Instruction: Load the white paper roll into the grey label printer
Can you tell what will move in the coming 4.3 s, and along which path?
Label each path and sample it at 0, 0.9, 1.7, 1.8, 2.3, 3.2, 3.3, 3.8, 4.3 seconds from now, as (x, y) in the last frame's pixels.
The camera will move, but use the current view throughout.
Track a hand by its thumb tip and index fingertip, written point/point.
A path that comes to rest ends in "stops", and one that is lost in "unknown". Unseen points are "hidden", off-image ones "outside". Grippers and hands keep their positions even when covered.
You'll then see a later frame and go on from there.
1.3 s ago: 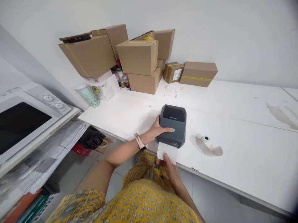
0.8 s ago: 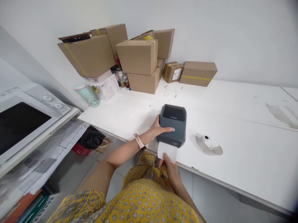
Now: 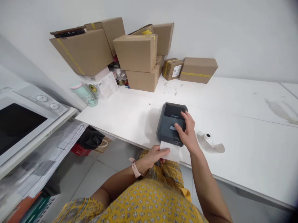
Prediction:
grey label printer: (172, 124) (172, 120) (173, 123) (173, 123) (174, 123) (175, 113) (175, 111) stops
large white paper roll: (170, 151) (170, 148) (169, 151) (169, 151) (169, 151) (169, 151) (169, 151) (170, 119) (182, 117)
left hand: (172, 148)/(168, 156) (169, 145)/(167, 154) (156, 131)/(158, 124) (155, 130)/(157, 124) (156, 130)/(159, 121) (165, 111)/(163, 108) (166, 111)/(163, 108) (164, 112)/(160, 106) (164, 111)/(158, 105)
right hand: (176, 124)/(181, 112) (173, 125)/(178, 111) (194, 138)/(187, 127) (194, 138)/(188, 127) (192, 137)/(189, 126) (196, 84)/(200, 79) (197, 96)/(202, 91) (171, 125)/(167, 113) (185, 126)/(176, 109)

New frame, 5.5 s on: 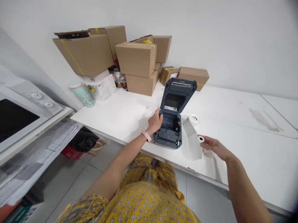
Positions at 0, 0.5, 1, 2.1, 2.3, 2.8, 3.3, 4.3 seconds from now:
small white paper roll: (201, 141) (217, 146) (168, 124) (168, 125) (166, 130) stops
left hand: (161, 115)/(159, 109) (161, 115)/(160, 111) (162, 116)/(160, 110) (164, 120)/(161, 111) (167, 130)/(162, 114) (176, 157)/(172, 135) (175, 145)/(176, 136) (175, 149)/(174, 139)
right hand: (201, 144)/(196, 137) (217, 148)/(205, 141) (170, 126)/(168, 124) (170, 125)/(169, 125) (168, 126)/(165, 124) stops

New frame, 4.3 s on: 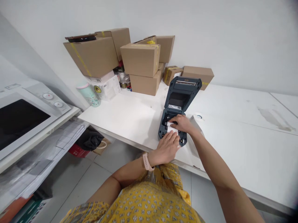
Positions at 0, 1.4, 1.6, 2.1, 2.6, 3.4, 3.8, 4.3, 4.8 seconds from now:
grey label printer: (176, 113) (176, 114) (174, 122) (175, 125) (175, 125) (174, 124) (174, 124) (176, 124) (176, 117)
small white paper roll: (171, 126) (172, 125) (172, 125) (175, 146) (175, 146) (174, 145) (179, 136) stops
left hand: (180, 146)/(179, 137) (172, 145)/(175, 144) (170, 144)/(172, 145) (171, 148)/(172, 145) (173, 150)/(173, 141) (173, 145)/(169, 152) (156, 139)/(158, 147) (160, 125)/(163, 118) (168, 119)/(165, 111)
right hand: (171, 124)/(169, 123) (199, 70)/(188, 78) (193, 105)/(187, 101) (182, 135)/(189, 126) (181, 135)/(190, 127) (182, 135)/(180, 129) (178, 134)/(174, 130) (193, 135)/(191, 123) (194, 90)/(208, 76)

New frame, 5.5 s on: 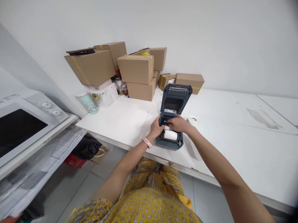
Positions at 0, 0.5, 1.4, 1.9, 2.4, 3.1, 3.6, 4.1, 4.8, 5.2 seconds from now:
large white paper roll: (192, 121) (192, 121) (192, 121) (193, 121) (197, 119) (166, 124) (166, 124) (167, 124) stops
small white paper roll: (169, 130) (170, 126) (213, 133) (203, 132) stops
right hand: (170, 124)/(167, 124) (174, 130)/(171, 125) (213, 139)/(217, 133) (193, 123)/(196, 118) (185, 116)/(185, 111) (169, 130)/(167, 121) (167, 126)/(165, 119) (165, 137)/(161, 131) (160, 140)/(159, 132) (160, 141)/(159, 131)

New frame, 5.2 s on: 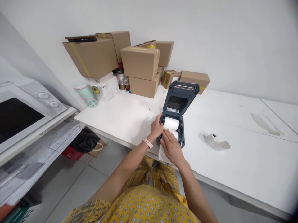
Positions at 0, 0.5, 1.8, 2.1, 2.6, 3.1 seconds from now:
left hand: (160, 124)/(162, 114) (161, 124)/(162, 114) (163, 130)/(161, 122) (164, 133)/(160, 123) (165, 133)/(161, 123) (168, 135)/(161, 123)
right hand: (161, 140)/(160, 130) (163, 140)/(160, 132) (163, 143)/(161, 136) (164, 146)/(162, 137) (196, 124)/(196, 115) (194, 80)/(188, 84)

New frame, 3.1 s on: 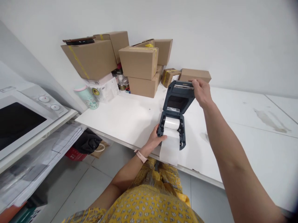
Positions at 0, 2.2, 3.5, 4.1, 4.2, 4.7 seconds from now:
grey label printer: (174, 115) (174, 125) (174, 125) (174, 128) stops
left hand: (168, 135)/(161, 123) (187, 125)/(183, 119) (156, 139)/(154, 129) (167, 141)/(160, 127) (166, 140)/(160, 127) (161, 138)/(158, 128)
right hand: (194, 78)/(187, 82) (185, 125)/(186, 115) (177, 136)/(174, 132) (187, 142)/(189, 131) (186, 142)/(187, 131) (188, 143)/(188, 133)

